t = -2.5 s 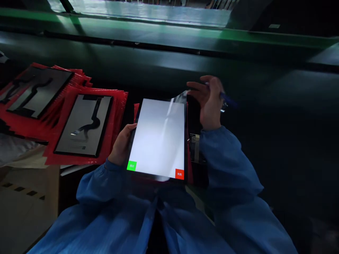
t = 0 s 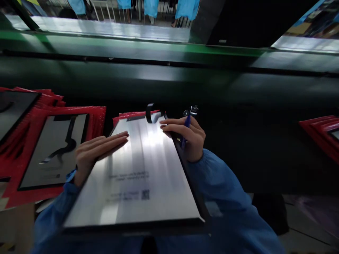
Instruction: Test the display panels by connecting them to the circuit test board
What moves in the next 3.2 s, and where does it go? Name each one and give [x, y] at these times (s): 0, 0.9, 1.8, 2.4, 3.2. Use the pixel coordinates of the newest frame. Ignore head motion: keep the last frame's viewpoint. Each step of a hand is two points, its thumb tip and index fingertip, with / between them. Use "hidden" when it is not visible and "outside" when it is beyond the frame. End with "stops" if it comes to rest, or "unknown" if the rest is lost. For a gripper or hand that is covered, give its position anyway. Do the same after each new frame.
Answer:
display panel with black flex cable: [138, 176] [142, 171] [143, 145] [142, 145] [131, 149]
red bubble-wrap sleeve: [130, 116] [130, 116] [130, 116] [130, 116] [130, 154]
blue pen: [186, 128] [198, 122] [172, 148] [168, 152] [177, 146]
orange ribbon cable: hidden [178, 134] [155, 146] [154, 146] [161, 138]
left hand: [117, 147]/[126, 137] [121, 154]/[132, 144] [151, 146]/[155, 146] [152, 146]/[150, 149] [108, 144]/[107, 152]
right hand: [165, 128]/[161, 128] [179, 118]/[184, 113] [154, 146]/[165, 142] [152, 146]/[162, 146] [161, 136]/[172, 139]

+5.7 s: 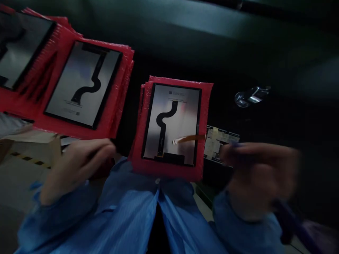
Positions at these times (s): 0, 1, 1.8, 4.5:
display panel with black flex cable: [172, 125] [172, 125] [177, 124] [192, 122]
blue pen: [275, 205] [210, 171] [247, 141] [205, 168]
orange ribbon cable: [189, 139] [189, 139] [204, 128] [234, 138]
right hand: [193, 145]/[202, 148] [172, 144]/[181, 155] [212, 127]/[229, 130] [188, 158]/[193, 139]

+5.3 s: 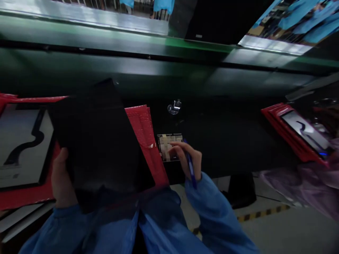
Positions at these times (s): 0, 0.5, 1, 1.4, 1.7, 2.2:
display panel with black flex cable: [98, 145] [122, 154] [125, 150] [126, 149] stops
blue pen: [190, 166] [185, 145] [181, 153] [160, 171] [143, 185] [172, 146]
left hand: [68, 145]/[78, 145] [94, 146]/[94, 150] [95, 148]/[94, 152] [97, 152]/[94, 156] unknown
right hand: [175, 148]/[168, 145] [177, 138]/[173, 136] [169, 142]/[170, 139] [137, 154]/[136, 148] [124, 174]/[124, 163] [152, 127]/[151, 121]

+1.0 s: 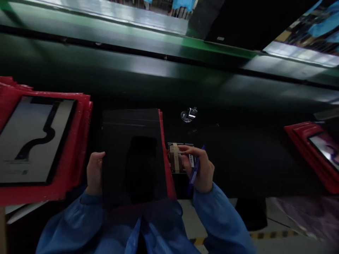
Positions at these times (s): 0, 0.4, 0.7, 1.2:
blue pen: [195, 169] [173, 190] [154, 206] [193, 167]
right hand: [182, 154]/[184, 151] [147, 165]/[147, 159] [134, 188]/[135, 176] [170, 141]/[169, 134]

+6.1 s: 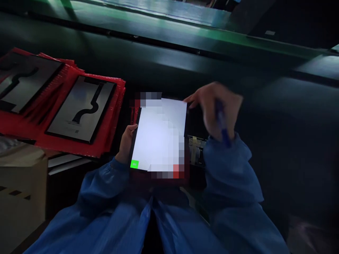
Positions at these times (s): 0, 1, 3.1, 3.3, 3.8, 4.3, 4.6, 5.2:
display panel with black flex cable: [159, 138] [158, 140] [158, 133] [128, 92] [150, 169] [162, 140] stops
blue pen: [222, 123] [224, 154] [215, 163] [217, 156] [208, 135] [218, 140] [194, 152] [199, 150]
left hand: [139, 124]/[144, 124] [137, 130]/[137, 133] [133, 125]/[130, 126] [131, 136]/[129, 129] [135, 136]/[156, 134] [141, 126]/[148, 116] [176, 140]/[176, 138] [156, 129]/[154, 130]
right hand: [192, 96]/[186, 102] [212, 138]/[212, 133] [188, 144]/[184, 142] [183, 140]/[183, 141] [191, 121]/[189, 108] [197, 132]/[207, 131] [177, 140]/[187, 141] [182, 136]/[193, 140]

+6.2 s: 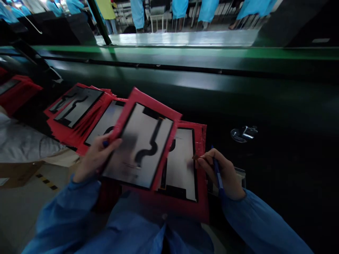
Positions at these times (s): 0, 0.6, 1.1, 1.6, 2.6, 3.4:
display panel with black flex cable: [139, 146] [108, 128] stops
red bubble-wrap sleeve: [140, 145] [108, 129] stops
blue pen: [218, 175] [253, 215] [199, 203] [211, 209] [223, 168] [211, 173]
orange ribbon cable: [196, 158] [188, 168] [188, 168] [188, 168] [189, 165] [187, 171]
left hand: [123, 138]/[118, 143] [104, 130]/[108, 126] [170, 144]/[169, 145] [172, 144]/[173, 144] [172, 151]/[183, 158] [179, 159]/[178, 164]
right hand: [198, 157]/[211, 166] [239, 183]/[225, 175] [168, 177]/[178, 190] [180, 175]/[188, 187] [196, 157]/[198, 158] [189, 166]/[199, 165]

